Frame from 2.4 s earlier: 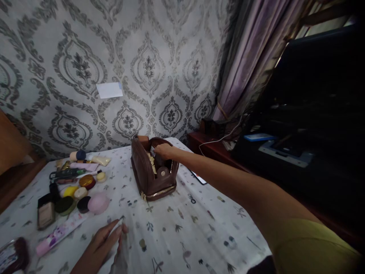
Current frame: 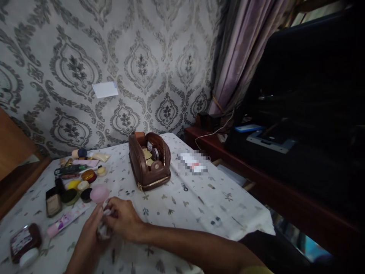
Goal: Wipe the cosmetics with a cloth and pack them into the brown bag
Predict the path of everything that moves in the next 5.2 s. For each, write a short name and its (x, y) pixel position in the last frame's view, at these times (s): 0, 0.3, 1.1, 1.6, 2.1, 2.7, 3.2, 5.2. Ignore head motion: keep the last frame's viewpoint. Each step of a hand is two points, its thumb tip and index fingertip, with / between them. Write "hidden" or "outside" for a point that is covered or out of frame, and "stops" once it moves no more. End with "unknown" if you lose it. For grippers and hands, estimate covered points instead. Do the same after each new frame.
white cloth wipe: (104, 222) (104, 221) (41, 209) (44, 224) (20, 232) (34, 224) (15, 241) (112, 207)
left hand: (108, 209)/(108, 204) (105, 209)/(106, 203) (50, 204)/(46, 224) (55, 206)/(57, 215) (15, 219)/(9, 220) (25, 216)/(26, 217) (12, 223)/(10, 225) (111, 204)/(120, 201)
right hand: (103, 221)/(101, 214) (103, 209)/(108, 203) (108, 212)/(109, 209) (109, 214)/(109, 212) (106, 214)/(108, 213) unknown

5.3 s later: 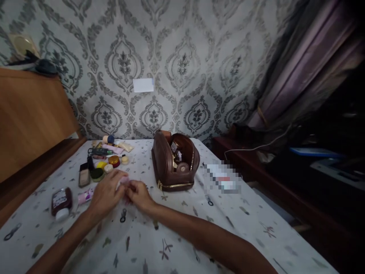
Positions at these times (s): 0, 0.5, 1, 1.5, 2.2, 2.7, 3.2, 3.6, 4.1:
white cloth wipe: (120, 185) hidden hidden hidden hidden (93, 172) (129, 182) (125, 194) (127, 196)
beige foundation bottle with black cap: (84, 175) (84, 175) (84, 175) (84, 175) (85, 168) (100, 162) (137, 194) (137, 196) (137, 200)
left hand: (125, 185)/(132, 180) (120, 185)/(125, 173) (119, 183)/(126, 172) (115, 187)/(123, 172) (88, 172)/(85, 171) (102, 170)/(98, 161) (134, 175)/(136, 167) (128, 176)/(132, 177) (132, 179)/(133, 180)
right hand: (122, 190)/(125, 194) (125, 194)/(124, 198) (126, 193)/(125, 196) (122, 189)/(123, 196) (122, 191)/(123, 197) (126, 182)/(122, 179) (138, 184)/(132, 194) (136, 188)/(133, 200) (137, 188)/(134, 200)

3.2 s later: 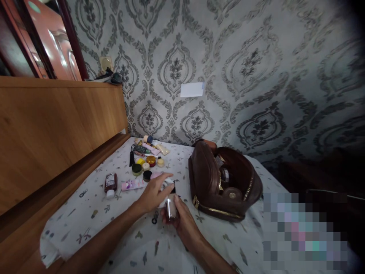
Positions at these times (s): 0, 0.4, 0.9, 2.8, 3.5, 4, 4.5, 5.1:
white cloth wipe: (165, 189) (160, 199) (162, 203) (160, 210) (157, 203) (169, 211) (167, 213) (165, 216)
beige foundation bottle with black cap: (171, 204) (170, 206) (170, 210) (164, 212) (165, 207) (177, 194) (185, 198) (177, 203)
left hand: (172, 184)/(174, 176) (166, 183)/(168, 184) (169, 188)/(169, 188) (162, 181)/(164, 189) (158, 176)/(162, 187) (172, 197)/(175, 190) unknown
right hand: (175, 195)/(166, 202) (172, 199)/(166, 209) (173, 200)/(167, 209) (174, 206)/(163, 207) (167, 209)/(160, 206) (173, 204)/(171, 195) (177, 200)/(175, 192) (168, 209)/(174, 199)

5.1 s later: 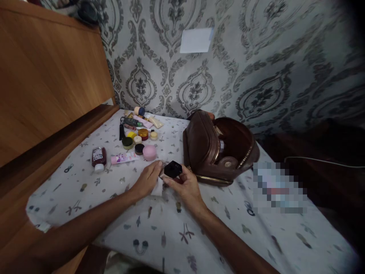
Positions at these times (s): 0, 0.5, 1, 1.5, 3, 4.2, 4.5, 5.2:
white cloth wipe: (159, 185) (158, 180) (164, 187) (162, 195) (171, 168) (155, 168) (159, 163) (174, 165)
beige foundation bottle with black cap: (171, 173) (171, 171) (176, 169) (179, 165) (185, 169) (169, 171) (167, 173) (171, 176)
left hand: (161, 161)/(161, 173) (162, 163)/(167, 160) (177, 194)/(174, 157) (176, 185)/(176, 167) (172, 183)/(180, 160) (157, 158)/(163, 154) (155, 162)/(166, 157) (162, 171)/(178, 166)
right hand: (162, 179)/(168, 169) (165, 176)/(167, 166) (171, 170)/(173, 160) (181, 165)/(178, 157) (174, 166)/(180, 168) (163, 179)/(164, 167) (162, 182)/(164, 167) (173, 170)/(168, 171)

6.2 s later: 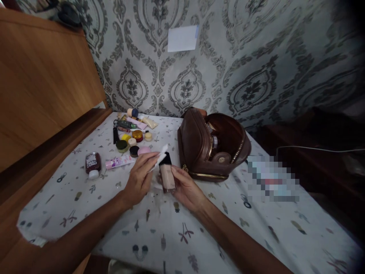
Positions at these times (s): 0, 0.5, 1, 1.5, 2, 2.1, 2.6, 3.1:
white cloth wipe: (158, 166) (173, 182) (166, 170) (158, 165) (164, 168) (165, 169) (159, 182) (153, 181)
beige foundation bottle with black cap: (167, 173) (171, 166) (172, 175) (172, 174) (174, 172) (174, 170) (173, 170) (166, 173)
left hand: (152, 168)/(165, 159) (164, 186)/(177, 186) (157, 174)/(171, 166) (151, 166)/(162, 156) (157, 173)/(169, 166) (157, 173)/(169, 168) (163, 168)/(162, 167) (162, 166)/(161, 163)
right hand: (170, 168)/(166, 168) (175, 162)/(171, 164) (172, 165)/(171, 167) (173, 164)/(169, 167) (175, 162)/(174, 163) (175, 161)/(174, 164) (171, 167)/(169, 161) (163, 176)/(163, 165)

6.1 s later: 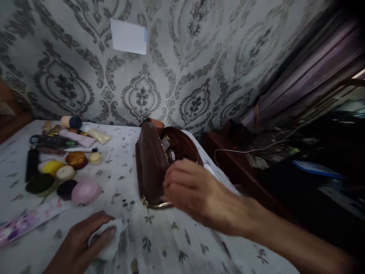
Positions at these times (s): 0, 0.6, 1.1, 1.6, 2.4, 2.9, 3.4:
white cloth wipe: (111, 237) (77, 224) outside (6, 250) (90, 221) (107, 228) (93, 222)
dark red bottle with white cap: outside outside hidden hidden (108, 221) (112, 267) (99, 244)
left hand: (113, 229)/(114, 222) (85, 207)/(89, 209) outside unknown
right hand: (162, 196)/(173, 204) (78, 223)/(100, 237) (74, 236)/(95, 248) (70, 245)/(94, 255) (106, 231)/(106, 214) (106, 242)/(105, 244) (97, 250)/(100, 246)

